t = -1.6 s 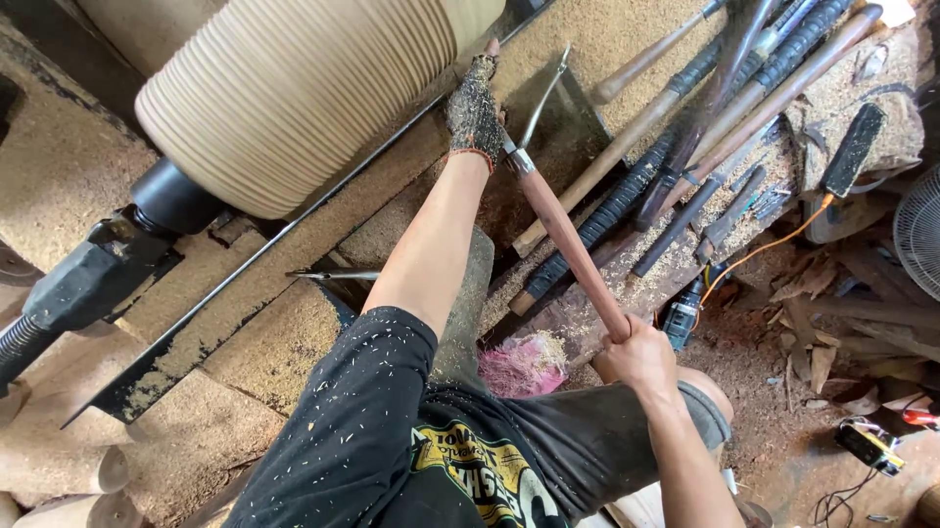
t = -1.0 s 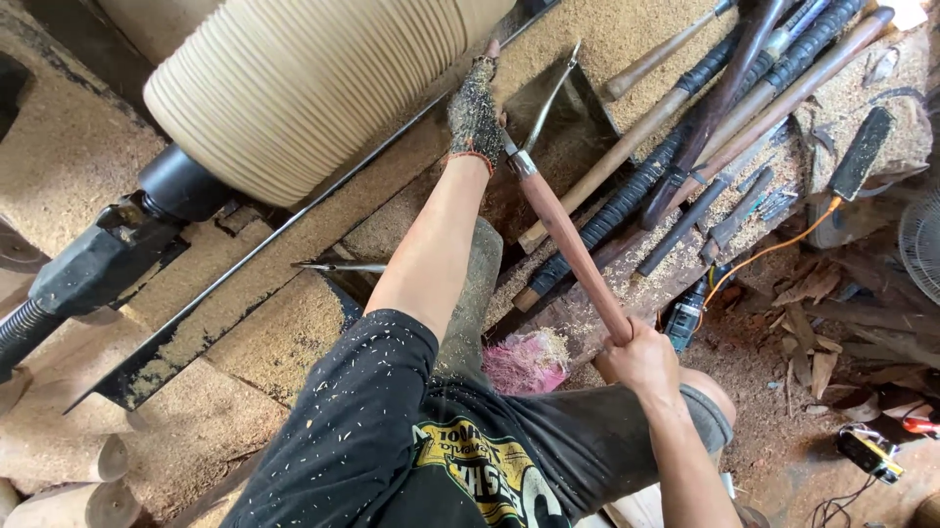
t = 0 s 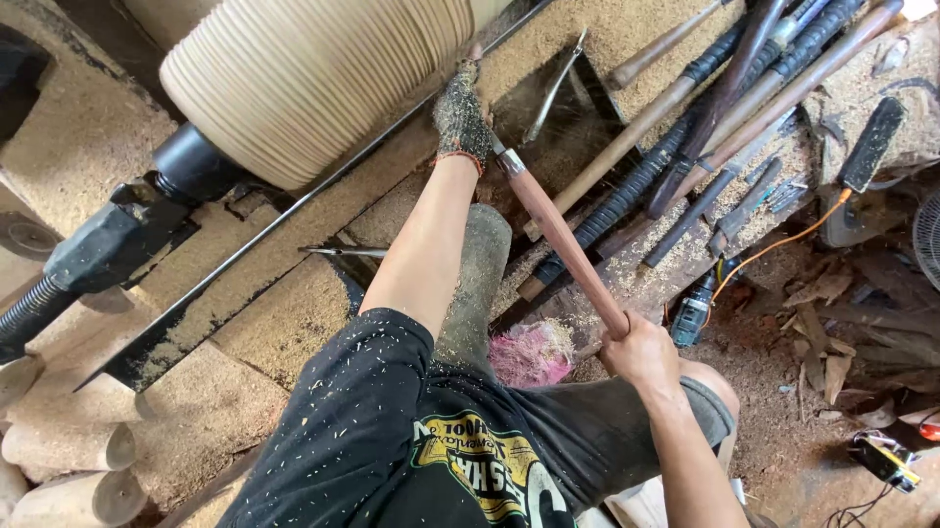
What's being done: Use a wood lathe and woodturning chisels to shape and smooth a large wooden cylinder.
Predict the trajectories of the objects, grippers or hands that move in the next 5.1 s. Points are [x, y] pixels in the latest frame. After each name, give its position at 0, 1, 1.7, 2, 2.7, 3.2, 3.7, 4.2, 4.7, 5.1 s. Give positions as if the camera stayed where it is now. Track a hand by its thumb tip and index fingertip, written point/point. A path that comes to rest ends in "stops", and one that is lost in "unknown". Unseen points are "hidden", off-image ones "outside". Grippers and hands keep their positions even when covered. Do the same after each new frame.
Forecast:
chisel with light reddish wooden handle: [542, 213] [534, 220] [514, 223] [510, 224] [500, 224] [480, 225] [480, 233] stops
left hand: [473, 48]/[480, 86] [456, 59]/[467, 94] [433, 60]/[444, 86] [426, 58]/[433, 85] [404, 65]/[414, 95] [382, 71]/[394, 76] [373, 78]/[383, 75] [361, 72]/[383, 104] [362, 87]/[373, 106] [365, 93]/[364, 103]
right hand: [606, 331]/[615, 320] [602, 337]/[612, 323] [584, 343]/[591, 330] [580, 343]/[587, 330] [575, 342]/[586, 334] [574, 337]/[575, 329] [574, 350]/[574, 333] [574, 349]/[582, 333] stops

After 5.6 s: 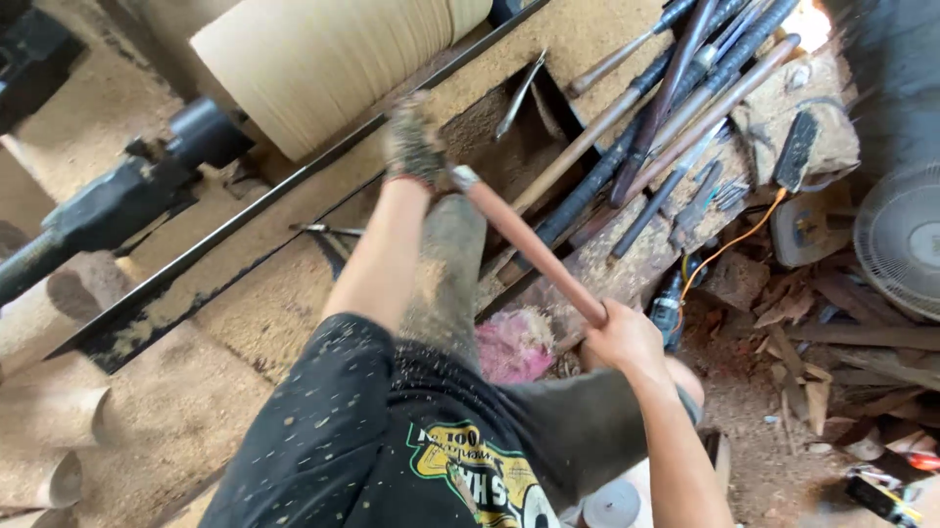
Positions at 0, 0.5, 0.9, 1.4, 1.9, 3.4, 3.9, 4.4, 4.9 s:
chisel with light reddish wooden handle: [508, 223] [545, 192] [541, 194] [541, 195] [541, 197] [543, 201] [542, 193] [546, 191] [550, 195]
left hand: [416, 94]/[418, 104] [488, 61]/[494, 71] [480, 64]/[487, 81] [481, 64]/[484, 83] [488, 69]/[491, 86] [488, 95]/[497, 98] [499, 63]/[500, 85] [499, 64]/[500, 89] [506, 75]/[511, 94]
right hand: [585, 327]/[600, 315] [595, 303]/[603, 293] stops

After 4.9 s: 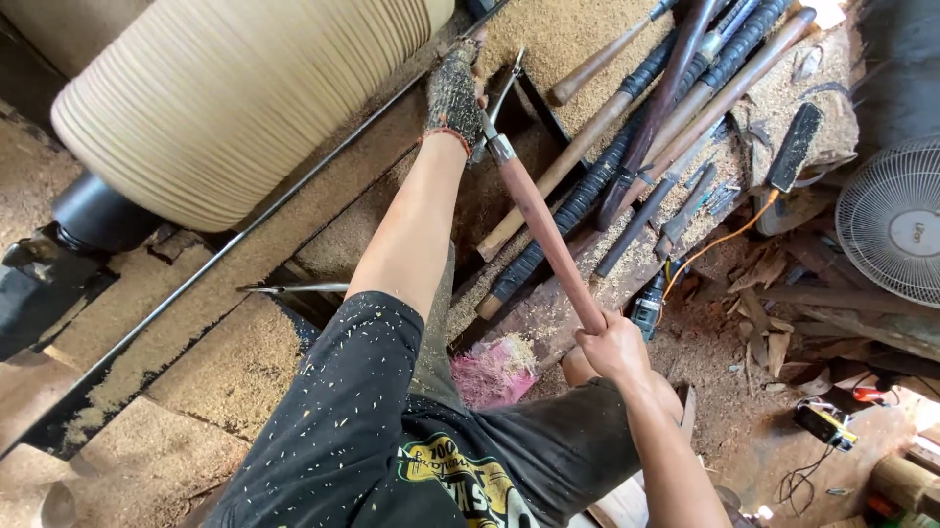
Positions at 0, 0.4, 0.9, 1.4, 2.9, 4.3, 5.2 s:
chisel with light reddish wooden handle: [532, 204] [533, 198] [535, 196] [536, 193] [536, 186] [514, 197] [487, 242]
left hand: [473, 45]/[482, 70] [481, 76]/[482, 88] [480, 32]/[489, 55] [477, 64]/[492, 66] [483, 23]/[495, 52] [446, 59]/[448, 70] [348, 138]/[375, 161]
right hand: [578, 334]/[586, 315] [581, 330]/[589, 315] [579, 329]/[587, 313] [580, 321]/[587, 306] [581, 317]/[588, 307] [578, 328]/[582, 310] [601, 333]/[613, 324]

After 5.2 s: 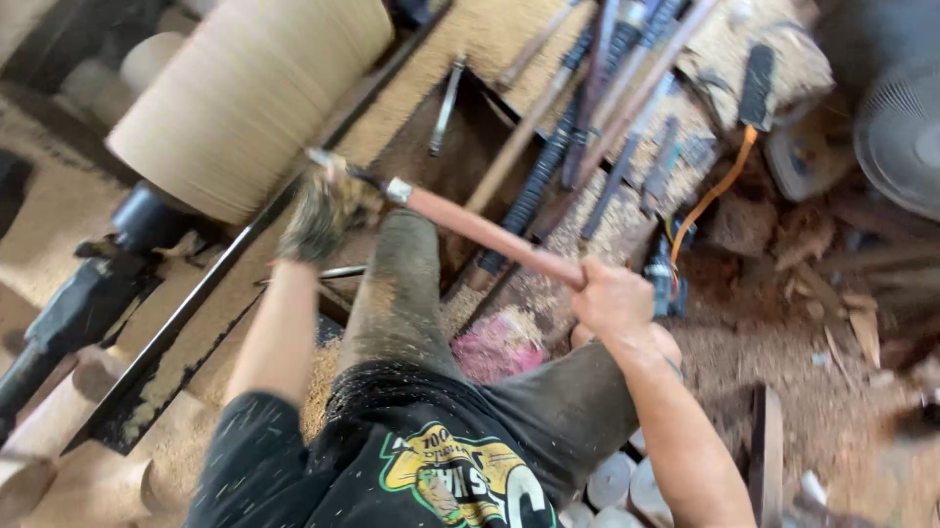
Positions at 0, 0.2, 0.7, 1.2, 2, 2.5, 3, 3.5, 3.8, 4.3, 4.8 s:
chisel with light reddish wooden handle: [458, 220] [556, 158] [684, 108] [661, 114] stops
chisel with dark brown wooden handle: [599, 59] [599, 59] [599, 59] [607, 8] [426, 257] [406, 247] [409, 253] [400, 256] [402, 258] [397, 263] [389, 272]
left hand: [333, 152]/[361, 173] [366, 214]/[322, 163] [380, 222]/[385, 212] [283, 223]/[355, 183] [384, 126]/[393, 135] [360, 135]/[371, 142] [351, 139]/[362, 134] [337, 152]/[347, 139] [334, 155]/[345, 146] [325, 167]/[336, 164] [324, 171]/[329, 177]
right hand: [575, 284]/[586, 275] [622, 272]/[649, 267] [638, 172]/[644, 186] [593, 117]/[620, 100] [592, 327]/[597, 308] [555, 341]/[576, 315] [572, 339]/[574, 325] [564, 340]/[570, 326] [559, 344]/[563, 327] stops

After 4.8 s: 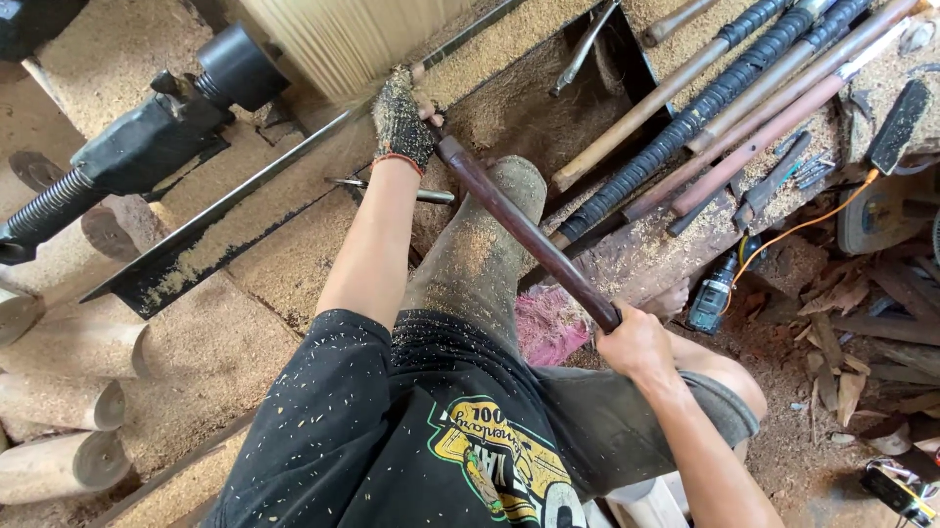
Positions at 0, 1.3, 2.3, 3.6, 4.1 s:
chisel with dark brown wooden handle: [495, 198] [471, 215] [458, 225] stops
left hand: [414, 68]/[415, 77] [385, 88]/[399, 86] [368, 101]/[380, 105] [378, 106]/[386, 109] [384, 109]/[392, 108]
right hand: [599, 326]/[605, 308] [581, 341]/[586, 327] [564, 343]/[572, 331] [562, 349]/[572, 331] [565, 351]/[577, 323]

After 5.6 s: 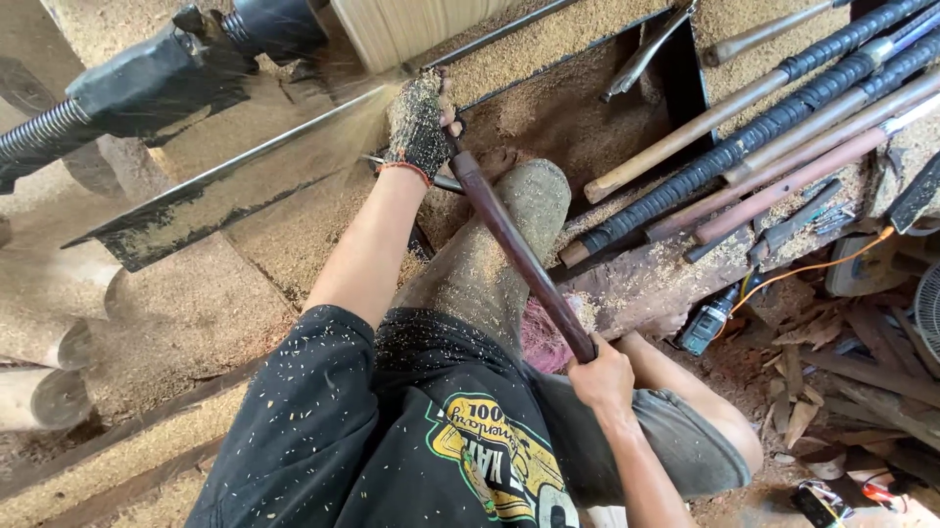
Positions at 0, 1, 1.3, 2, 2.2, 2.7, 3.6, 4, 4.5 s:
chisel with dark brown wooden handle: [498, 220] [521, 213] [531, 208] [553, 199] [556, 196] [563, 190] [571, 187] [579, 184] [583, 180]
left hand: [437, 76]/[443, 77] [468, 66]/[479, 72] [501, 73]/[502, 77] [516, 53]/[526, 57] [525, 46]/[532, 54] [531, 37]/[540, 49] [545, 41]/[551, 49] [566, 27]/[562, 48] [562, 33]/[562, 48]
right hand: [573, 353]/[582, 340] [587, 349]/[594, 338] [591, 350]/[598, 335] [608, 337]/[614, 328] [611, 333]/[616, 327] [613, 333]/[618, 322] [622, 335]/[623, 323] [627, 333]/[626, 324] [634, 327]/[637, 310]

